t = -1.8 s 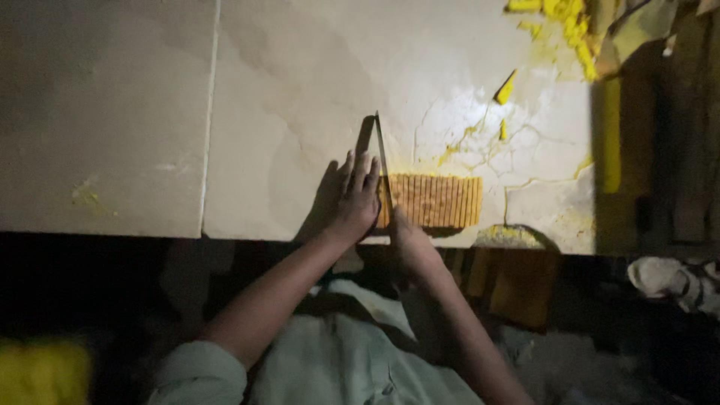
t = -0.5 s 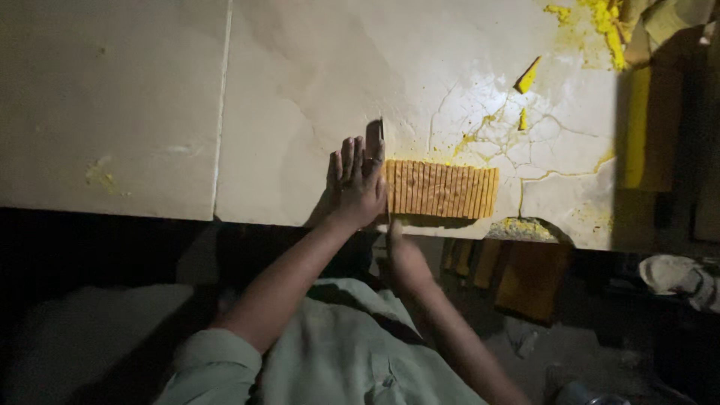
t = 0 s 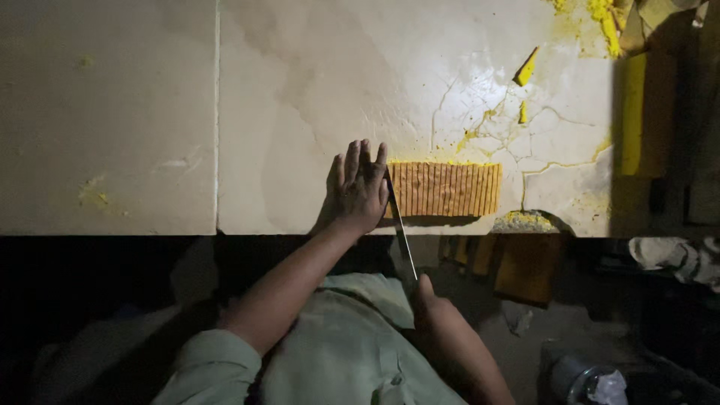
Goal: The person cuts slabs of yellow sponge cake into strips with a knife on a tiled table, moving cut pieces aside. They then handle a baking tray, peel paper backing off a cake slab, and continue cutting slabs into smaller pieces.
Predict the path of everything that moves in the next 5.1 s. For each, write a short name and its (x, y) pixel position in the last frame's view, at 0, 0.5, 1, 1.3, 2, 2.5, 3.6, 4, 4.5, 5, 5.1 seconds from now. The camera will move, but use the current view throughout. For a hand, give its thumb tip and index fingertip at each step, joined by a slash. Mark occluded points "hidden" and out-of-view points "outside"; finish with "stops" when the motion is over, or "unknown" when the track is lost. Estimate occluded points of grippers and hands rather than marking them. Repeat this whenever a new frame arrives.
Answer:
long knife: (403, 236) (383, 150) (382, 174) (382, 158) (380, 199) (374, 198) (480, 131) (338, 57) outside (417, 165) (451, 189)
sponge cake slab: (439, 189) (439, 189) (439, 189) (439, 189) (439, 189) (439, 189) (420, 185) (263, 105) outside outside outside
left hand: (387, 181)/(383, 142) (376, 172)/(379, 134) (379, 179)/(373, 139) (370, 180)/(362, 151) (370, 185)/(369, 148) (368, 183)/(363, 147) (382, 218)/(363, 166) (217, 151)/(179, 111) (41, 33)/outside (336, 196)/(320, 158) (377, 221)/(370, 183)
right hand: (410, 267)/(400, 290) (378, 223)/(391, 190) (384, 249)/(393, 213) (370, 239)/(387, 219) (374, 271)/(389, 256) (384, 240)/(369, 274) (473, 203)/(480, 186) (342, 135)/(348, 123) (265, 81)/(261, 69) (433, 217)/(434, 213) (459, 241)/(463, 237)

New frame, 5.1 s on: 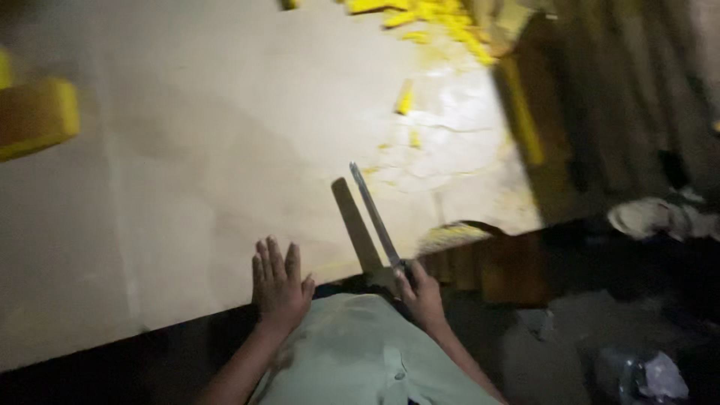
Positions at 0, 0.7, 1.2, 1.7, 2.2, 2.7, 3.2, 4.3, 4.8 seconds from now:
long knife: (378, 223) (489, 265) (541, 281) (494, 230) (511, 210) (440, 227) (399, 229) (358, 192) (372, 246)
sponge cake slab: (533, 107) (533, 107) (514, 118) (484, 116) (323, 173) (322, 175) (299, 205) (306, 237) (306, 237)
wedge-shaped cake scrap: (405, 99) (403, 68) hidden hidden hidden hidden hidden hidden hidden
left hand: (311, 273)/(293, 239) (438, 117)/(434, 88) (540, 159)/(544, 154) (497, 142)/(492, 92) (313, 221)/(276, 199) (358, 196)/(363, 139) (335, 227)/(340, 174) (361, 229)/(348, 202) (362, 230)/(350, 192)
right hand: (397, 271)/(403, 265) (510, 315)/(519, 310) (535, 311)/(548, 326) (535, 267)/(542, 263) (536, 246)/(546, 240) (443, 281)/(452, 261) (397, 283)/(403, 268) (363, 256)/(373, 241) (393, 311)/(393, 282)

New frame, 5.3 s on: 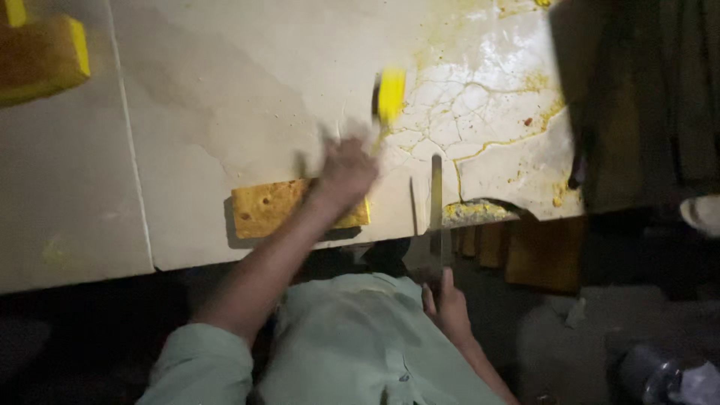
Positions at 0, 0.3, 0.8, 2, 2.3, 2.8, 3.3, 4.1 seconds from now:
long knife: (436, 219) (396, 216) (362, 171) (369, 184) (354, 175) (360, 169) (368, 214) (359, 188)
left hand: (374, 179)/(370, 162) (356, 191)/(348, 159) (358, 192)/(352, 157) (358, 191)/(345, 155) (352, 194)/(343, 160) (352, 190)/(338, 154) (350, 196)/(338, 161) (344, 193)/(331, 158)
right hand: (423, 287)/(434, 272) (408, 285)/(416, 262) (377, 245)/(384, 218) (387, 253)/(390, 223) (365, 261)/(375, 225) (373, 238)/(381, 214) (382, 292)/(388, 255) (376, 260)/(383, 232)

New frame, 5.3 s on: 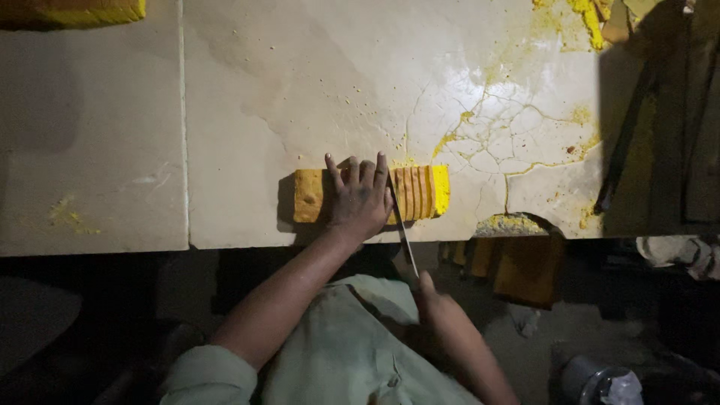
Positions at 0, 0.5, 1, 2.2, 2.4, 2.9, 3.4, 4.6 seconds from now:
long knife: (403, 227) (388, 187) (381, 153) (376, 176) (367, 146) (371, 167) (373, 208) (370, 235)
left hand: (387, 192)/(379, 155) (379, 190)/(373, 157) (369, 181)/(366, 153) (370, 184)/(360, 145) (362, 174)/(356, 150) (364, 184)/(356, 146) (361, 188)/(352, 151) (354, 186)/(344, 146)
right hand: (407, 310)/(416, 268) (388, 266)/(405, 226) (382, 231)/(398, 195) (386, 247)/(392, 221) (372, 227)/(384, 197) (381, 232)/(384, 220) (389, 288)/(392, 252) (370, 285)/(374, 268)

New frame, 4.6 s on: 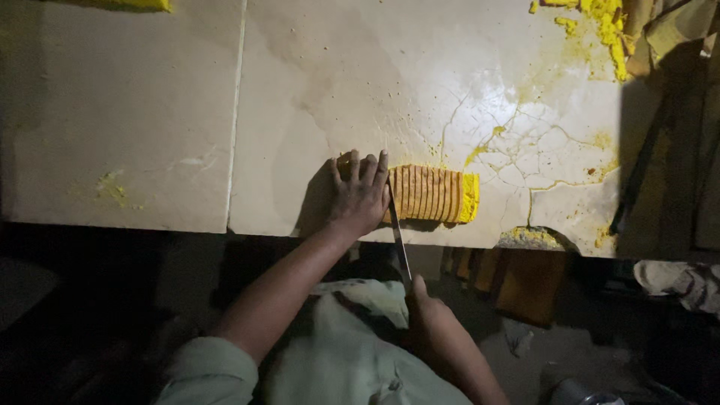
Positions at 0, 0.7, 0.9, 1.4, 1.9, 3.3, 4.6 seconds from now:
long knife: (399, 236) (389, 228) (380, 186) (391, 235) (376, 178) (375, 233) (362, 226)
left hand: (388, 188)/(384, 148) (380, 178)/(378, 139) (381, 181)/(377, 141) (378, 184)/(377, 146) (372, 184)/(369, 146) (361, 185)/(359, 146) (351, 184)/(348, 143)
right hand: (397, 284)/(400, 269) (393, 292)/(397, 259) (383, 263)/(394, 229) (383, 319)/(403, 268) (382, 225)/(379, 248) (366, 291)/(387, 266) (351, 307)/(368, 254)

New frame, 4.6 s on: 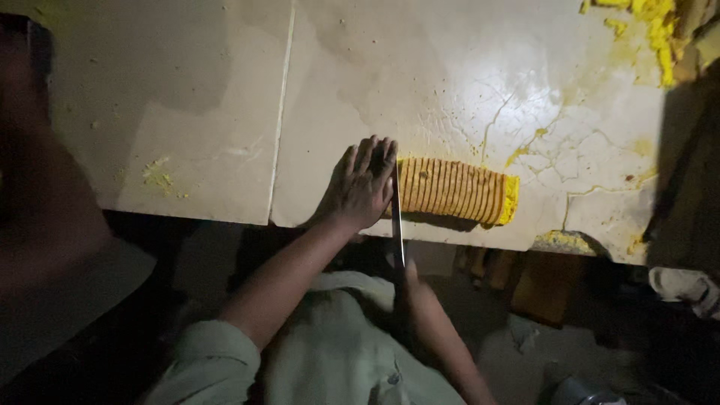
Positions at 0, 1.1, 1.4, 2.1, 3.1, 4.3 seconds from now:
long knife: (398, 223) (388, 226) (382, 174) (523, 161) outside (518, 247)
sponge cake slab: (443, 188) (443, 188) (443, 188) (443, 188) (165, 32) hidden
cake end slice: hidden hidden hidden (360, 117) (456, 32) (456, 32)
left hand: (391, 180)/(392, 139) (382, 184)/(387, 146) (372, 173)/(366, 136) (363, 114)/(333, 78) (146, 94)/(81, 53) (431, 146)/(411, 116)
right hand: (386, 304)/(403, 251) (380, 282)/(390, 269) (382, 231)/(380, 247) (498, 223)/(509, 211) (282, 77)/(275, 57) (582, 263)/(571, 245)

